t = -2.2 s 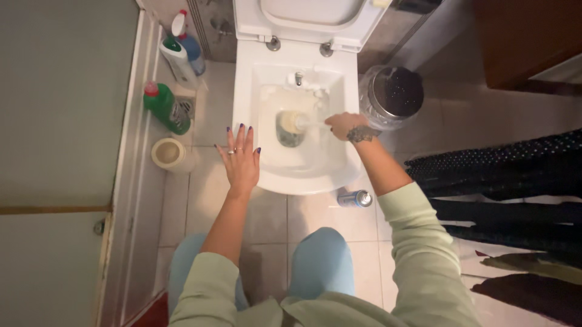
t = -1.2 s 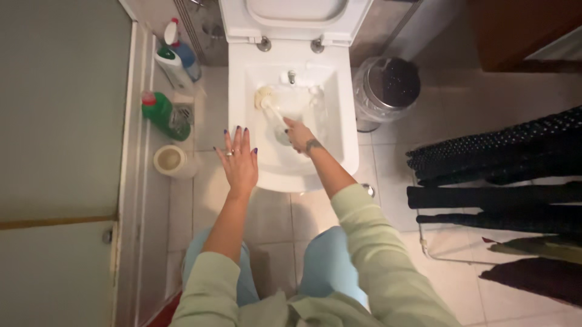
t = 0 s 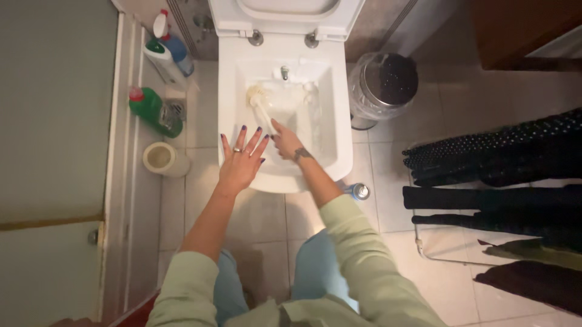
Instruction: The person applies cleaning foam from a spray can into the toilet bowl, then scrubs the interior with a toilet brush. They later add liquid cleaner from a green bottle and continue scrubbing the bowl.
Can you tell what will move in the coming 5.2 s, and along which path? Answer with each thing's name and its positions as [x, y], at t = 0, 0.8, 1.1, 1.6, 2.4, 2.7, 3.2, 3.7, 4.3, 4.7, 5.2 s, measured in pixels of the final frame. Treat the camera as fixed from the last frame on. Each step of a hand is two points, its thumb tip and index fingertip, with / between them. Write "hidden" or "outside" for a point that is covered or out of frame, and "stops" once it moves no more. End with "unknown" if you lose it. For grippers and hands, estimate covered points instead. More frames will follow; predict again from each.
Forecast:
white toilet brush: [267, 118] [277, 136] [294, 157] [290, 158] [324, 136] [324, 118] [286, 95] [278, 105] [308, 114] [287, 126] [281, 100]
left hand: [263, 159]/[267, 137] [269, 173]/[271, 145] [267, 166]/[272, 143] [264, 161]/[266, 137] [264, 159]/[265, 135] [264, 157]/[264, 133] [264, 157]/[264, 132] [266, 156]/[265, 131] [262, 157]/[264, 134] stops
right hand: [279, 136]/[275, 120] [298, 154]/[283, 139] [315, 163]/[295, 155] [313, 166]/[293, 155] [331, 142]/[330, 138] [328, 118]/[327, 116] [301, 107]/[294, 93] [292, 108]/[292, 103] [314, 124]/[313, 118] [291, 132]/[293, 128] [296, 107]/[294, 102]

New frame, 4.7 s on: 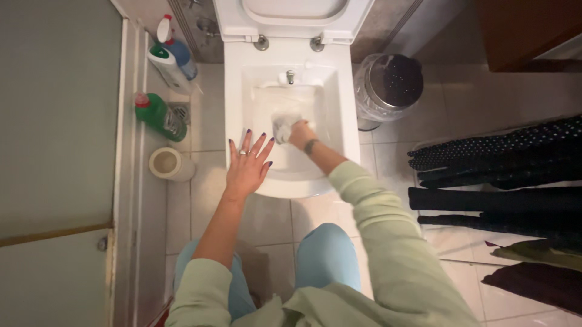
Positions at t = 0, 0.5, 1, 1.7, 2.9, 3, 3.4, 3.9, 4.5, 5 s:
white toilet brush: [293, 131] [288, 106] [325, 121] [303, 127] [274, 124] [279, 128] [279, 127] [280, 114] [276, 112] [324, 118]
right hand: [296, 136]/[298, 132] [303, 112]/[301, 108] [328, 129]/[328, 128] [306, 125]/[307, 125] [282, 130]/[280, 134] [287, 132]/[283, 135] [284, 139]/[285, 131] [288, 136]/[284, 119] [287, 135]/[285, 118] [323, 140]/[326, 122]

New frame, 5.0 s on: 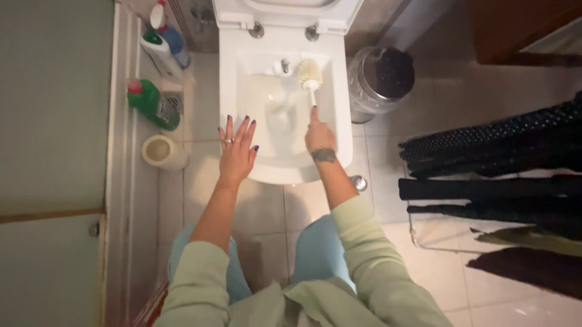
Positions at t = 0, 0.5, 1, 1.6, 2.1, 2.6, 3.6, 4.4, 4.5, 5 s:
white toilet brush: [314, 100] [302, 102] [316, 99] [320, 96] [301, 83] [291, 96] [287, 90] [297, 106] [286, 109] [278, 109]
right hand: [314, 123]/[316, 104] [307, 117]/[307, 101] [313, 124]/[317, 110] [318, 110]/[320, 98] [301, 102]/[304, 84] [302, 111]/[298, 96] [287, 112]/[288, 99] [298, 105]/[299, 107] [289, 111]/[290, 111] [296, 118]/[290, 111]

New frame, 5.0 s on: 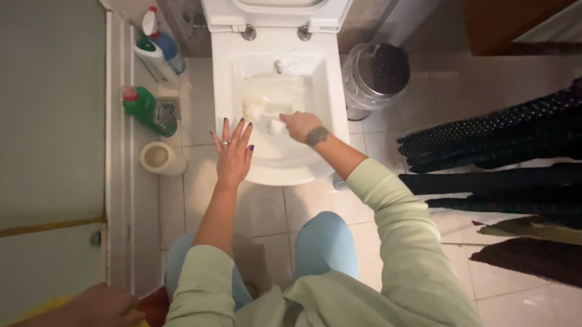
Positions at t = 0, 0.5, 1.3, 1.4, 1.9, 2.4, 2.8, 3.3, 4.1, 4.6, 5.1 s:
white toilet brush: [276, 116] [327, 133] [276, 139] [274, 128] [279, 148] [304, 106] [259, 118] [295, 122] [292, 145] [305, 143] [318, 123]
right hand: [293, 125]/[287, 118] [332, 135]/[332, 138] [300, 145]/[286, 136] [289, 137]/[281, 127] [294, 154]/[281, 142] [299, 112]/[300, 106] [264, 130]/[263, 116] [300, 125]/[301, 127] [317, 143]/[302, 137] [323, 140]/[301, 140] [329, 120]/[327, 119]

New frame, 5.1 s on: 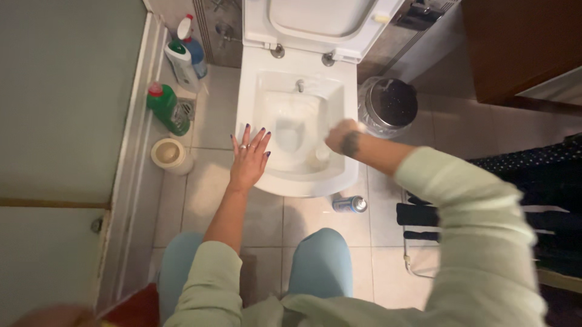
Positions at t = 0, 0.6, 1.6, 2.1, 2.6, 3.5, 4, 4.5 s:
white toilet brush: [331, 144] [333, 145] [306, 141] [314, 111] [296, 143] [331, 119] [291, 158] [327, 122]
right hand: [342, 142]/[340, 141] [335, 153]/[335, 151] [311, 144]/[311, 146] [325, 118]/[322, 116] [316, 153]/[306, 146] [333, 134]/[334, 133] [316, 162]/[297, 159] [332, 133]/[332, 135]

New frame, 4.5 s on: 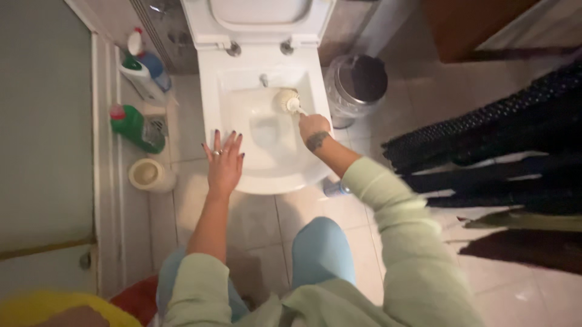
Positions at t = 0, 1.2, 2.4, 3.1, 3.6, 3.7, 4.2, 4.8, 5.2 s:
white toilet brush: [299, 112] [283, 160] [269, 149] [308, 134] [257, 116] [275, 137] [300, 163] [299, 162] [276, 184]
left hand: [243, 155]/[241, 136] [240, 153]/[237, 133] [234, 147]/[229, 128] [241, 154]/[236, 136] [237, 153]/[234, 134] [237, 152]/[234, 133] [237, 156]/[240, 136] [249, 175]/[253, 162] [278, 216]/[283, 221]
right hand: [306, 122]/[307, 124] [301, 166]/[283, 159] [287, 149]/[277, 144] [309, 126]/[303, 121] [271, 122]/[269, 120] [290, 141]/[282, 136] [316, 176]/[310, 162] [315, 189]/[311, 170] [278, 211]/[270, 203]

